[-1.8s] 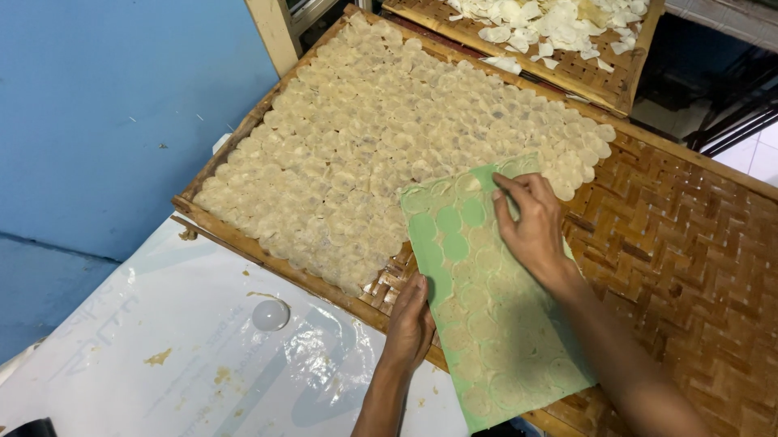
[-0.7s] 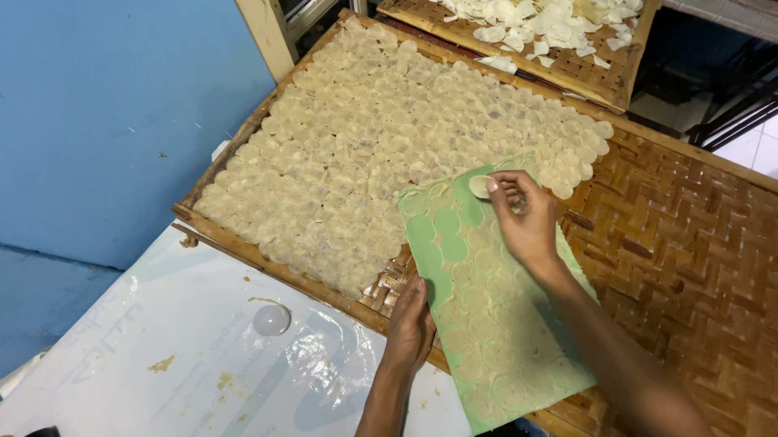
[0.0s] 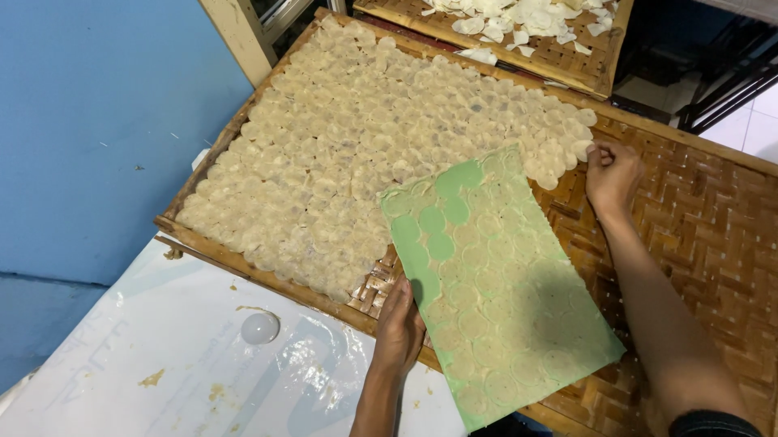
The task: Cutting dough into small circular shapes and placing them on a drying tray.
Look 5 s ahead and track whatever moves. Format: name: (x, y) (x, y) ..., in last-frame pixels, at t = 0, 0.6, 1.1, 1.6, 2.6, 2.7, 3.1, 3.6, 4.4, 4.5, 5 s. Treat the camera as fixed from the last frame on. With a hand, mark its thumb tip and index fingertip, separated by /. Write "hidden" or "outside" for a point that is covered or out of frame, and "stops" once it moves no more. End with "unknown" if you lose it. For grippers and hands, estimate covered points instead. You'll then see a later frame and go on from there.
green plastic sheet with dough circles: (492, 286) (486, 285) (486, 292) (490, 290) (491, 289) (494, 287) (492, 287) (492, 303) (510, 305) stops
round dough disc: (423, 194) (425, 191) (425, 195) (429, 192) (543, 190) (564, 179) (578, 167) hidden hidden hidden hidden
torn, folded dough disc: (396, 203) (398, 200) (395, 205) (398, 204) (398, 202) (398, 201) (399, 204) (405, 209) (412, 218) (413, 218) (420, 218)
left hand: (408, 286)/(429, 264) (409, 283)/(430, 264) (413, 283)/(434, 269) (413, 284)/(434, 266) (410, 284)/(431, 263) (410, 284)/(431, 265) (411, 284)/(431, 264) (412, 284)/(436, 275) (425, 290)/(443, 282) stops
right hand: (594, 152)/(595, 146) (485, 187)/(485, 174) (435, 204)/(436, 194) (430, 204)/(443, 190) (555, 189)/(557, 185) (575, 179)/(576, 175) (592, 167)/(591, 161) (532, 200)/(530, 187) (421, 227)/(427, 222) (421, 230)/(426, 226) (437, 234)/(440, 210)

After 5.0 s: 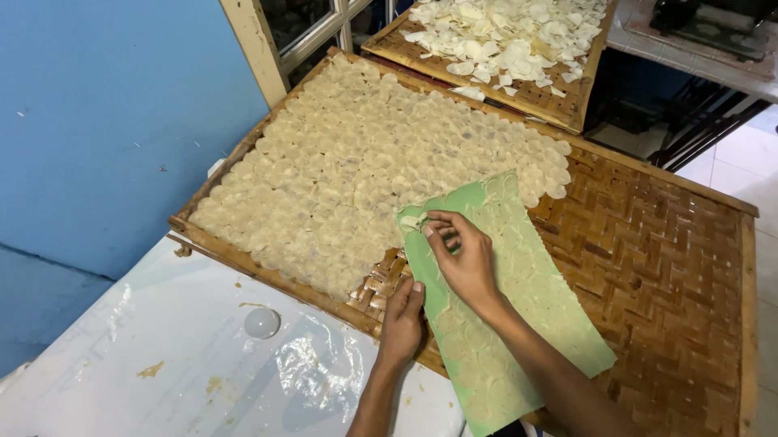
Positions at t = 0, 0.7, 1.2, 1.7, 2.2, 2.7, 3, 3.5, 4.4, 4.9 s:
green plastic sheet with dough circles: (498, 301) (498, 306) (496, 298) (494, 296) (493, 293) (495, 296) (495, 298) (494, 298) (504, 303) (496, 285)
torn, folded dough disc: (413, 221) (421, 231) (419, 233) (415, 234) (417, 232) (418, 234) (417, 236) (418, 237) (418, 240) (415, 224)
round dough disc: hidden hidden hidden hidden (471, 245) (473, 244) (475, 247) (513, 230) (550, 197) hidden
right hand: (428, 236)/(431, 214) (440, 239)/(434, 229) (442, 267)/(442, 246) (467, 282)/(468, 266) (484, 261)/(483, 241) (475, 253)/(474, 245) (479, 254)/(477, 241) (524, 232)/(524, 224) (535, 216)/(555, 189) unknown

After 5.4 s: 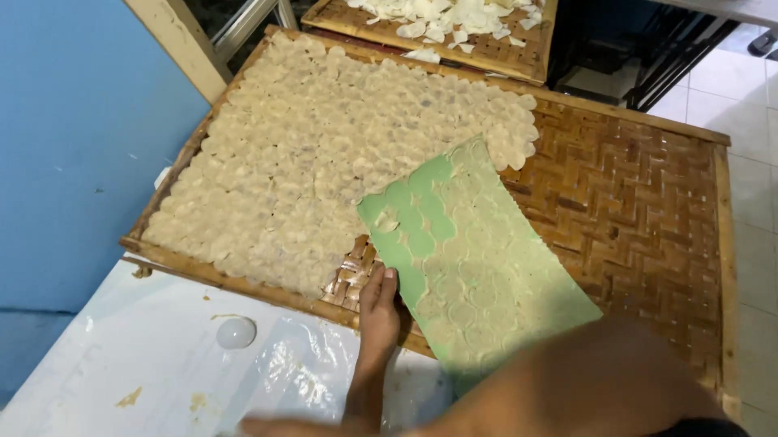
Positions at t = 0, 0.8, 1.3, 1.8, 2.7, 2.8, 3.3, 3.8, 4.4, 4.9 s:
green plastic sheet with dough circles: (472, 265) (465, 299) (464, 304) (466, 302) (458, 305) (458, 304) (462, 304) (464, 305) (470, 303) (471, 300)
torn, folded dough disc: (387, 221) (373, 319) (371, 341) (376, 342) (374, 343) (373, 344) (375, 342) (376, 342) (380, 340) (383, 342)
round dough disc: hidden (427, 253) (421, 264) (423, 266) (479, 175) (477, 165) (483, 162) stops
left hand: (391, 272)/(408, 272) (401, 349)/(396, 330) (398, 361)/(406, 360) (402, 363)/(407, 369) (398, 361)/(406, 363) (398, 360)/(406, 362) (400, 363)/(408, 364) (401, 361)/(409, 369) (404, 361)/(410, 358) (408, 365)/(409, 347)
right hand: outside/(239, 434) (461, 277)/(454, 257) (434, 269)/(423, 254) (428, 271)/(426, 254) (488, 172)/(488, 167) (487, 161)/(487, 156) (461, 200)/(460, 185) (435, 245)/(434, 234) (430, 256)/(430, 244) (438, 257)/(435, 248)

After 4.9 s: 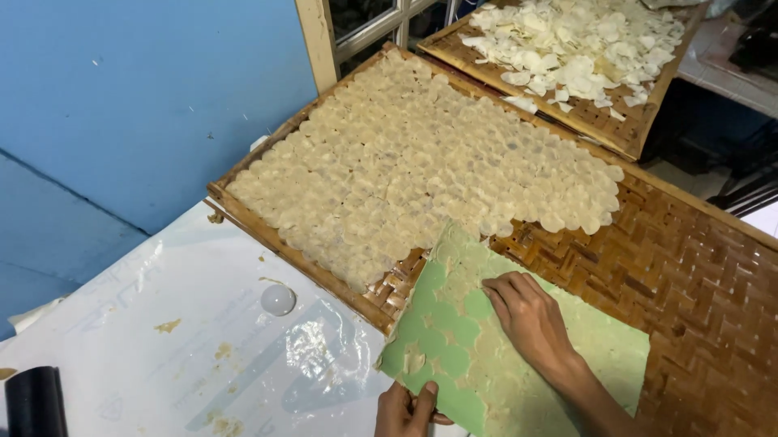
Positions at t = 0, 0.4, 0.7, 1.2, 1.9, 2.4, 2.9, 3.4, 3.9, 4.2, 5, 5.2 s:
round dough disc: (483, 284) (490, 283) (507, 270) (539, 222) (538, 218) (538, 218) (538, 218) (538, 218) hidden hidden hidden hidden
round dough disc: hidden hidden hidden hidden (454, 281) (454, 279) (459, 280) (483, 264) (521, 215) (517, 218) stops
left hand: (432, 390)/(436, 374) (431, 390)/(433, 376) (428, 386)/(432, 379) (429, 384)/(434, 380) (433, 382)/(438, 389) (434, 383)/(436, 391) stops
right hand: (490, 293)/(488, 284) (498, 288)/(498, 279) (514, 272)/(513, 267) (548, 221)/(548, 216) (487, 280)/(483, 268) (457, 289)/(457, 275) (458, 286)/(462, 274) (495, 264)/(492, 253) (519, 218)/(525, 208) (528, 216)/(528, 210) (536, 241)/(529, 220) (540, 246)/(536, 216)

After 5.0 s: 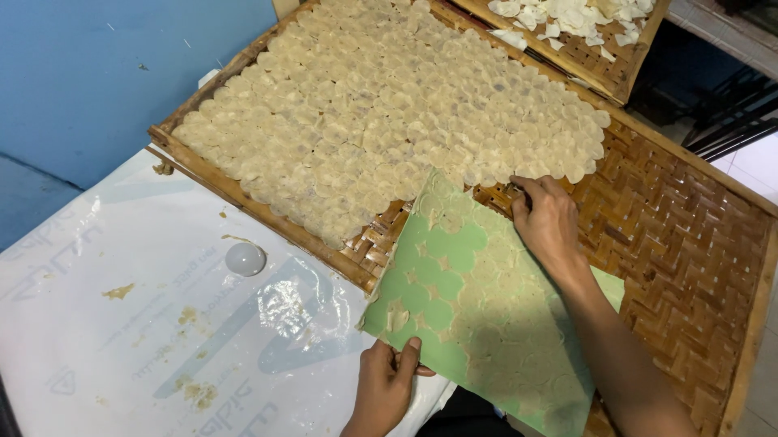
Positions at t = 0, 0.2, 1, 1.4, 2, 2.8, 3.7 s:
round dough disc: hidden hidden (454, 220) (451, 221) (452, 221) (455, 224) (503, 203)
right hand: (524, 198)/(518, 176) (528, 203)/(526, 172) (469, 253)/(457, 239) (464, 231)/(456, 212) (459, 224)/(458, 212) (463, 228)/(462, 220) (510, 204)/(509, 197)

